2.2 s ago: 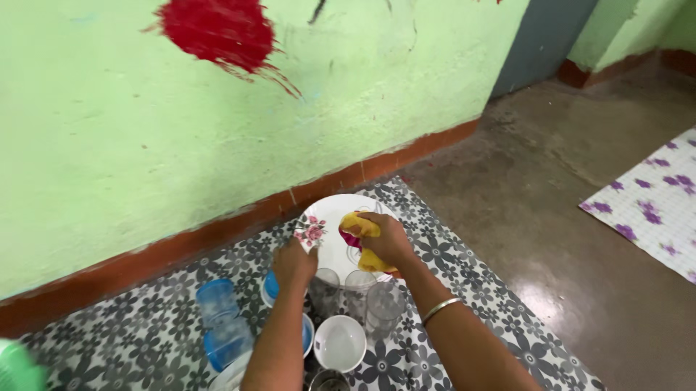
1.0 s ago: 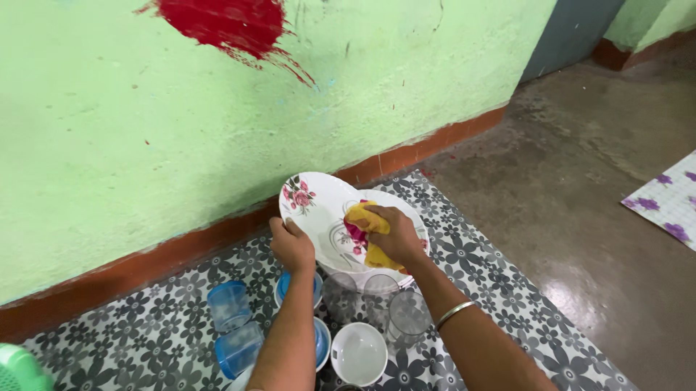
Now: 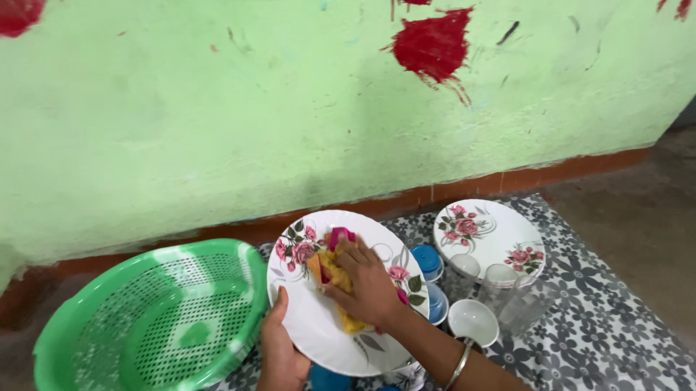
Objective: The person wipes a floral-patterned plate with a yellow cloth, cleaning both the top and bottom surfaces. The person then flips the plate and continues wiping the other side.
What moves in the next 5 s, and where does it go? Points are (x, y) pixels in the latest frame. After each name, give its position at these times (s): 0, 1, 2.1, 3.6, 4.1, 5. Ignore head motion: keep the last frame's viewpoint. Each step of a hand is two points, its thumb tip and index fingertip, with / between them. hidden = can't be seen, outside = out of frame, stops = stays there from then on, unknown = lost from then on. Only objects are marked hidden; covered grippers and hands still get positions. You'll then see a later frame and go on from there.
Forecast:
white floral plate: (347, 292) (349, 296) (331, 292) (343, 288) (311, 276) (323, 282)
yellow and pink cloth: (337, 277) (353, 291) (325, 302) (326, 251) (325, 292) (335, 273)
left hand: (283, 290)/(303, 279) (282, 304)/(302, 288) (262, 302)/(285, 286) (280, 300)/(299, 284) (245, 302)/(265, 280) (256, 302)/(275, 280)
right hand: (325, 291)/(337, 256) (344, 311)/(337, 279) (327, 313)/(318, 265) (328, 278)/(315, 243) (330, 320)/(308, 297) (340, 297)/(317, 270)

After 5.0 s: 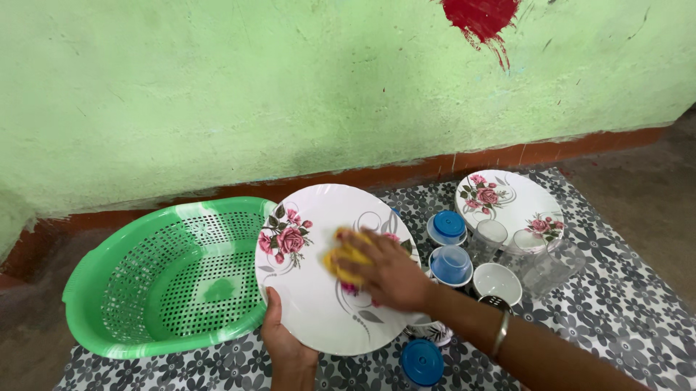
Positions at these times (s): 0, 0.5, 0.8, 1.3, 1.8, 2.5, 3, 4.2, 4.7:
white floral plate: (337, 269) (334, 269) (308, 259) (322, 272) (312, 272) (315, 272) (336, 279) (319, 268) (331, 271)
yellow and pink cloth: (349, 260) (299, 266) (312, 287) (307, 245) (333, 286) (330, 290) (314, 246) (321, 302) (317, 223)
left hand: (270, 289)/(289, 267) (264, 290)/(283, 269) (244, 287)/(267, 264) (239, 293)/(262, 266) (232, 296)/(253, 267) (234, 296)/(259, 267) (255, 294)/(280, 271) (236, 293)/(264, 264) (248, 291)/(274, 264)
right hand: (355, 284)/(332, 257) (302, 296)/(276, 267) (328, 318)/(292, 297) (309, 276)/(283, 254) (342, 314)/(312, 297) (343, 321)/(308, 303) (320, 277)/(294, 251) (339, 339)/(300, 318) (321, 255)/(295, 227)

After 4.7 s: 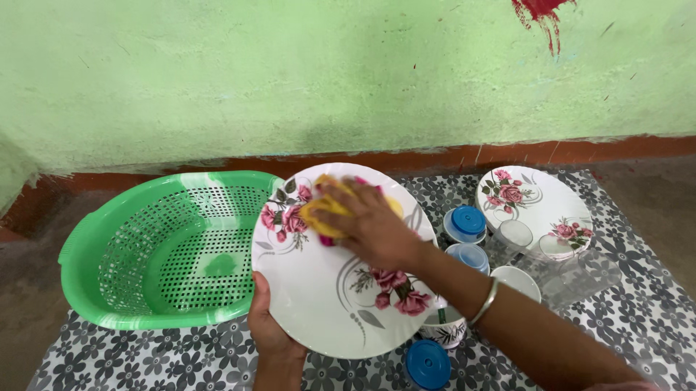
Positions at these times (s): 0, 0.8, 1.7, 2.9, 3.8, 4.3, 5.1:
white floral plate: (345, 261) (327, 251) (321, 247) (325, 251) (321, 249) (330, 254) (351, 262)
yellow and pink cloth: (335, 209) (354, 225) (355, 250) (352, 210) (355, 228) (304, 271) (313, 217)
left hand: (256, 274)/(286, 247) (238, 274)/(265, 243) (232, 277)/(259, 246) (240, 275)/(264, 245) (236, 275)/(259, 245) (242, 277)/(269, 246) (263, 274)/(288, 252)
right hand: (337, 243)/(311, 211) (354, 258)/(329, 228) (357, 285)/(330, 258) (355, 244)/(331, 210) (353, 263)/(329, 229) (307, 310)/(275, 283) (310, 254)/(283, 224)

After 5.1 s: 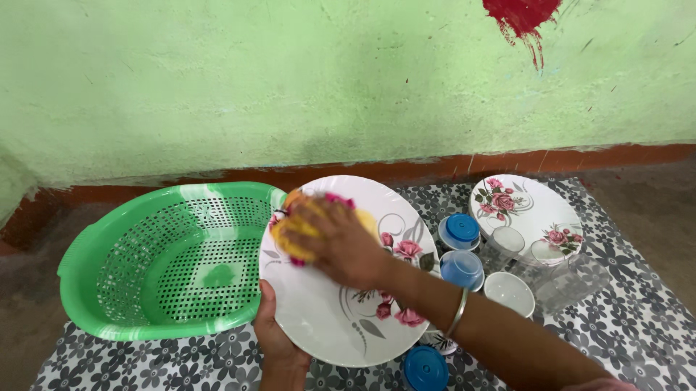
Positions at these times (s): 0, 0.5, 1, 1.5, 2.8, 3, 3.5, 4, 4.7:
white floral plate: (349, 270) (318, 257) (338, 262) (324, 261) (310, 259) (326, 260) (330, 264) (333, 267) (324, 266)
yellow and pink cloth: (311, 226) (348, 279) (314, 217) (327, 311) (355, 269) (336, 225) (324, 300) (329, 218) (357, 252)
left hand: (263, 283)/(287, 261) (235, 284)/(261, 252) (252, 280)/(280, 254) (238, 280)/(268, 252) (238, 291)/(260, 257) (250, 288)/(276, 259) (250, 286)/(280, 259) (255, 288)/(284, 262) (245, 287)/(273, 256)
right hand: (309, 262)/(282, 234) (353, 312)/(324, 291) (309, 254)/(287, 223) (338, 365)/(300, 329) (358, 330)/(335, 266) (326, 279)/(314, 221) (330, 340)/(300, 318) (325, 248)/(306, 222) (356, 285)/(329, 263)

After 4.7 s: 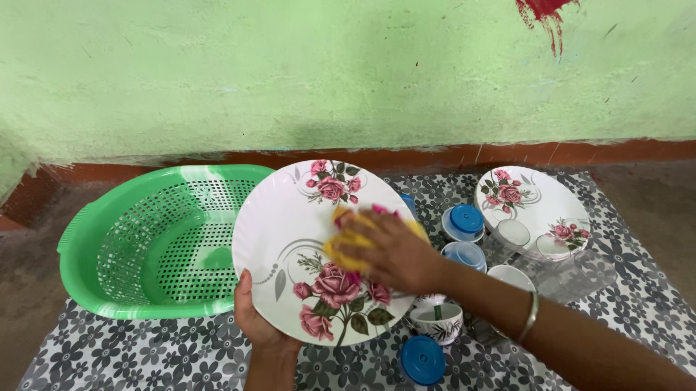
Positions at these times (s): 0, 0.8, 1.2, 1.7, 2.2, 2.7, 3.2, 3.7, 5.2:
white floral plate: (326, 253) (338, 253) (332, 253) (333, 256) (332, 256) (334, 257) (336, 256) (327, 256) (352, 271)
yellow and pink cloth: (360, 240) (325, 289) (344, 220) (307, 267) (351, 211) (327, 278) (349, 201) (328, 281) (325, 206)
left hand: (246, 272)/(275, 242) (246, 270)/(281, 241) (240, 272)/(269, 238) (239, 276)/(269, 242) (237, 277)/(267, 242) (242, 275)/(275, 243) (245, 274)/(276, 245) (243, 275)/(276, 245) (260, 276)/(292, 252)
right hand: (358, 274)/(331, 250) (333, 336)/(298, 307) (343, 254)/(323, 225) (311, 313)/(277, 283) (345, 247)/(323, 216) (334, 323)/(298, 295) (343, 239)/(321, 205) (330, 327)/(302, 295) (327, 243)/(302, 201)

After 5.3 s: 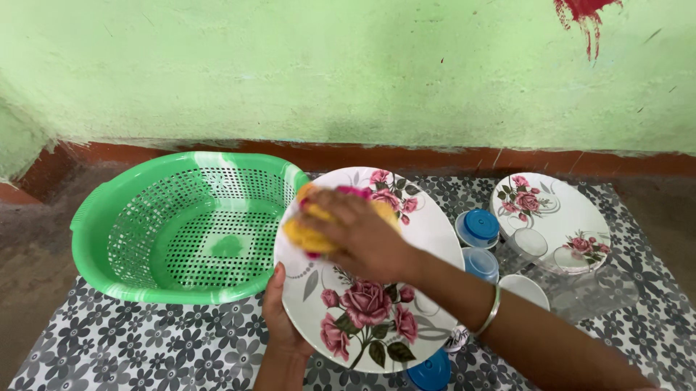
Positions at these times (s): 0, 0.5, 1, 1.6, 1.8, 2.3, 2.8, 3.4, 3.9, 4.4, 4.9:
white floral plate: (369, 269) (334, 248) (351, 255) (340, 248) (345, 250) (356, 257) (356, 252) (354, 250) (367, 259) (352, 252) (357, 259)
yellow and pink cloth: (323, 220) (357, 279) (347, 199) (350, 276) (371, 221) (314, 271) (382, 215) (340, 298) (374, 195) (338, 293) (373, 200)
left hand: (277, 265)/(307, 242) (238, 263)/(274, 229) (254, 261)/(288, 232) (244, 261)/(279, 229) (248, 261)/(281, 231) (258, 264)/(293, 236) (259, 257)/(294, 229) (260, 259)/(300, 234) (275, 261)/(309, 235) (258, 258)/(297, 232) (261, 262)/(296, 234)
right hand: (326, 259)/(299, 216) (365, 319)/(332, 288) (343, 233)/(321, 195) (355, 312)/(321, 287) (367, 254)/(346, 217) (314, 308)/(280, 274) (376, 250)/(353, 215) (344, 341)/(310, 306) (365, 231)/(350, 189) (344, 330)/(309, 295) (366, 238)/(350, 197)

